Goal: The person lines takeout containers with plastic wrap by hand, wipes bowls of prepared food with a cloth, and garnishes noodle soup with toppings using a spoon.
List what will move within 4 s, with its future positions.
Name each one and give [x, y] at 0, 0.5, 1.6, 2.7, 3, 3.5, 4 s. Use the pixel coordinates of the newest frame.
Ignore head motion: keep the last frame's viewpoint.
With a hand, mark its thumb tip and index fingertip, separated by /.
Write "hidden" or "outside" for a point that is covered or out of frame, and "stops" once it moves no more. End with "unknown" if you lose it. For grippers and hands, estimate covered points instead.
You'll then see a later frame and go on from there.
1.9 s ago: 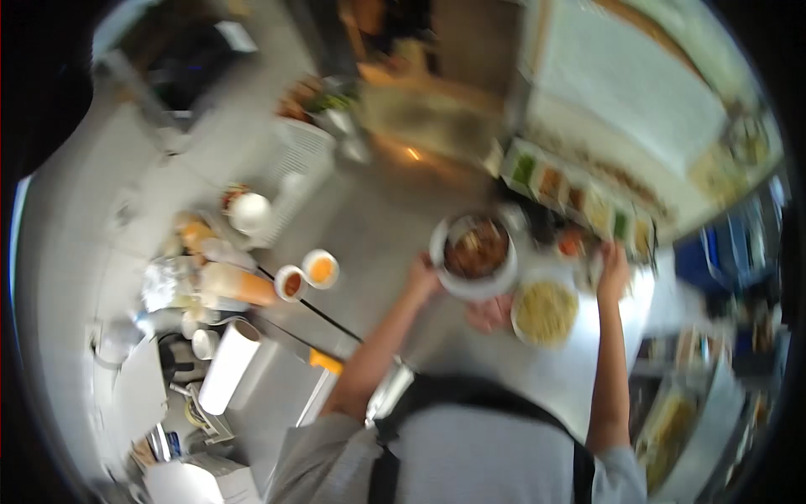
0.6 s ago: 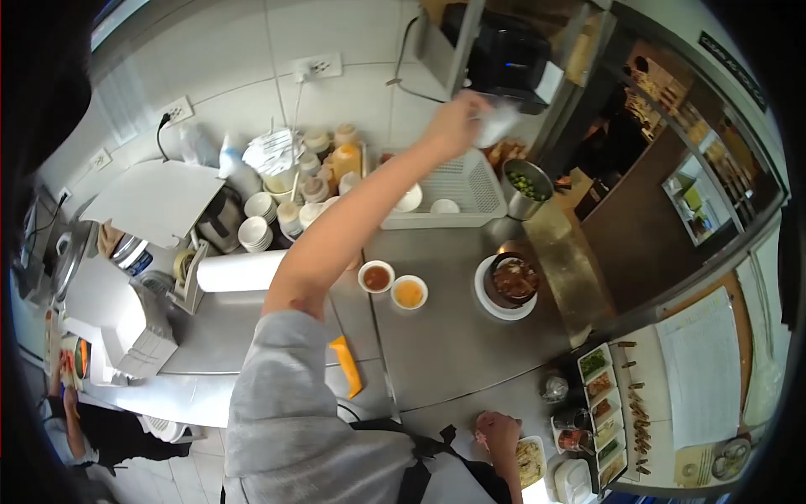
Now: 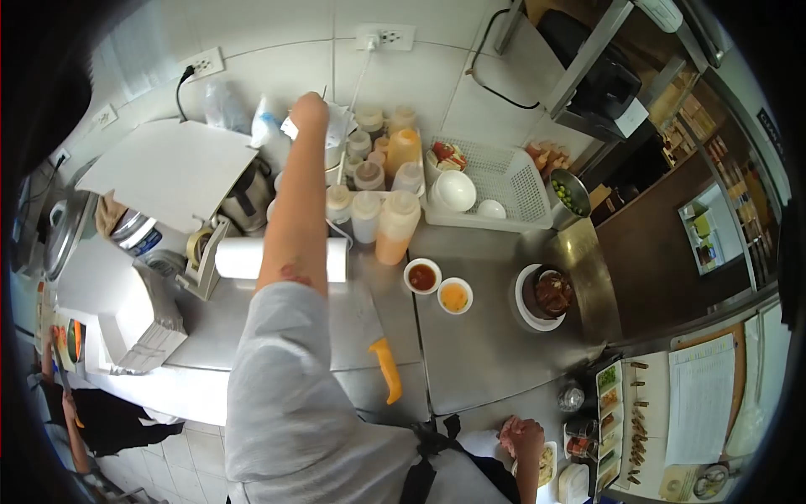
bunch of wooden clothespins: hidden hidden hidden [190, 427] [200, 436] [193, 441] [299, 440]
left hand: [332, 100]/[321, 94] [334, 451]/[344, 441] [142, 410]/[133, 399] [169, 430]/[173, 415] [180, 438]/[191, 430] [180, 440]/[188, 436] [284, 449]/[292, 433]
right hand: [511, 428]/[520, 428] [517, 421]/[519, 418] [290, 479]/[291, 470] [196, 436]/[200, 431] [199, 445]/[203, 442] [197, 459]/[200, 459] [405, 455]/[408, 445]

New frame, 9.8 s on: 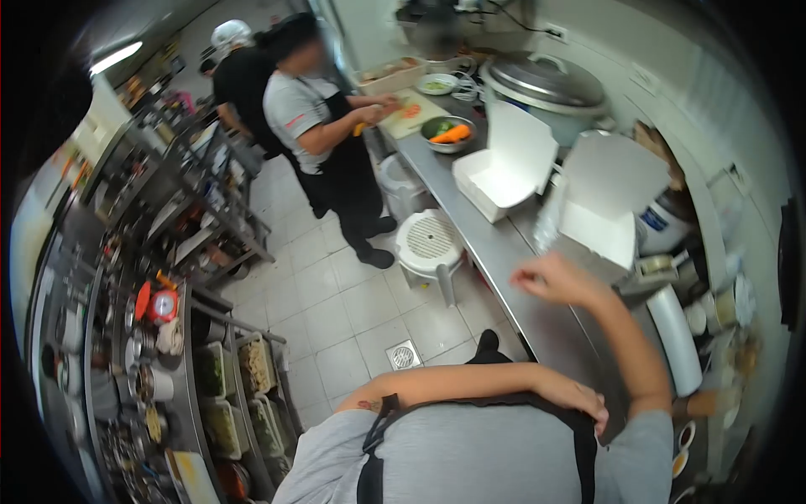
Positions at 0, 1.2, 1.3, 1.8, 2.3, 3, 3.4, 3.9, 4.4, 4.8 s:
left hand: [603, 418]/[591, 437] [536, 401]/[541, 399] [553, 399]/[555, 398] [622, 278]/[626, 270] [591, 221]/[592, 210] [594, 132]/[597, 120] [598, 142]/[596, 151] [585, 134]/[582, 148] [571, 134]/[576, 142] [568, 123]/[576, 138]
right hand: [523, 285]/[517, 281] [475, 398]/[467, 394] [507, 390]/[508, 386] [649, 313]/[648, 303] [638, 279]/[635, 287] [636, 288]/[636, 285] [642, 293]/[642, 288] [638, 276]/[640, 281] [636, 277]/[636, 281] [638, 273]/[643, 274]

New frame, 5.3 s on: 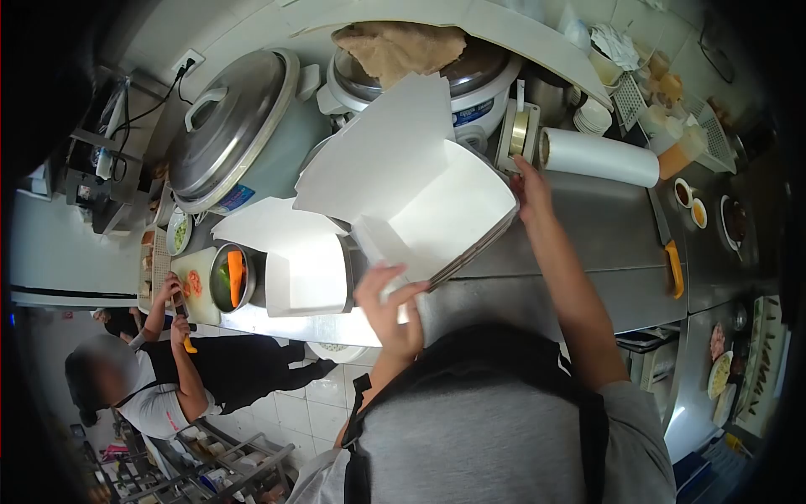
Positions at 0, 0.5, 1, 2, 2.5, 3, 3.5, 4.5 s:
left hand: [411, 295]/[415, 282] [470, 248]/[471, 216] [469, 253]/[472, 230] [469, 252]/[473, 232] [470, 252]/[473, 233] [486, 247]/[481, 222] [443, 268]/[444, 249] [433, 283]/[453, 248]
right hand: [516, 159]/[515, 158] [525, 170]/[513, 166] [528, 169]/[513, 165] [515, 189]/[509, 187] [510, 192]/[503, 193] [518, 225]/[521, 223] [469, 266]/[458, 253] [474, 252]/[480, 265]

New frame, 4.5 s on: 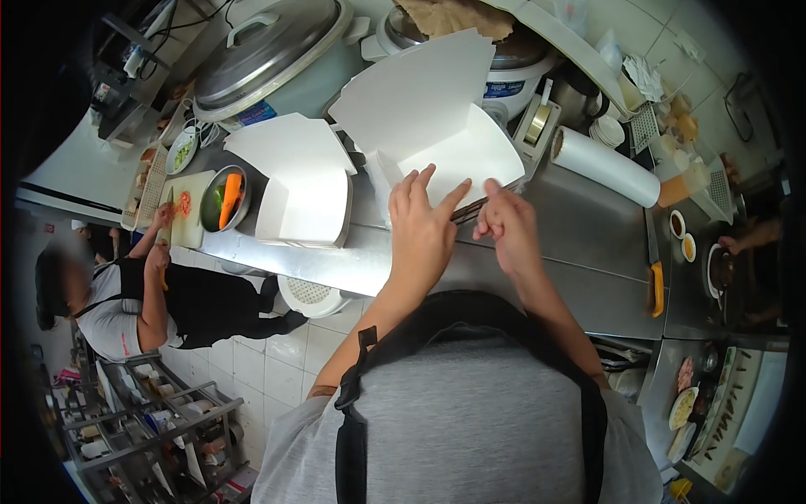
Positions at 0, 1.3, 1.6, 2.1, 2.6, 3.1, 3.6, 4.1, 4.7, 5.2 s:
wooden clothespin: hidden hidden hidden [709, 345] [709, 345] [724, 353] [738, 362] [753, 359] [757, 361] hidden
wooden clothespin: hidden hidden hidden hidden hidden [715, 326] [715, 326] [715, 326] [716, 340] [739, 387]
left hand: [441, 218]/[468, 185] [558, 281]/[566, 271] [640, 336]/[648, 334] [689, 362]/[693, 360] [694, 376]/[696, 376] [696, 369]/[697, 370] [702, 372]/[703, 374] [716, 337]/[722, 327] [727, 347]/[740, 338] [708, 371]/[717, 366]
right hand: [487, 194]/[489, 210] [591, 197]/[588, 190] [708, 310]/[711, 301] [741, 347]/[744, 344] [740, 380]/[743, 378] [706, 350]/[707, 344] [738, 369]/[738, 366] [749, 364]/[750, 363] [728, 349]/[724, 348] [739, 387]/[741, 387]

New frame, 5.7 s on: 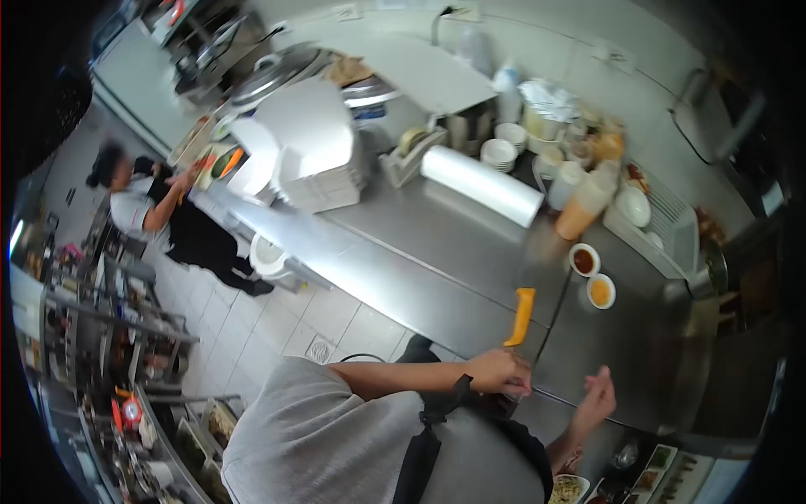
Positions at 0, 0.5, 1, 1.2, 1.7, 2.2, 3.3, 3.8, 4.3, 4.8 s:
knife with a yellow-orange handle: [525, 296] [525, 296] [527, 294] [527, 289] hidden hidden hidden [466, 213] [466, 213] hidden
roll of plastic wrap: [482, 186] [482, 186] [482, 186] [482, 186] [476, 192] [478, 184] [477, 173] [477, 172] [466, 170] [462, 175]
left hand: [523, 391]/[524, 387] [389, 288]/[391, 285] [400, 223]/[405, 208] [427, 182]/[424, 171] [430, 173]/[423, 168] [438, 183]/[449, 156] [420, 161]/[431, 157] [451, 176]/[459, 167] [413, 192]/[419, 184] [373, 246]/[373, 239]
right hand: [597, 374]/[597, 369] [450, 246]/[457, 237] [516, 310]/[529, 292] [524, 289]/[536, 270] [520, 196]/[527, 209] [535, 185]/[539, 206] [465, 177]/[466, 158] [452, 184]/[454, 177] [484, 213]/[484, 210] [477, 279]/[477, 277]

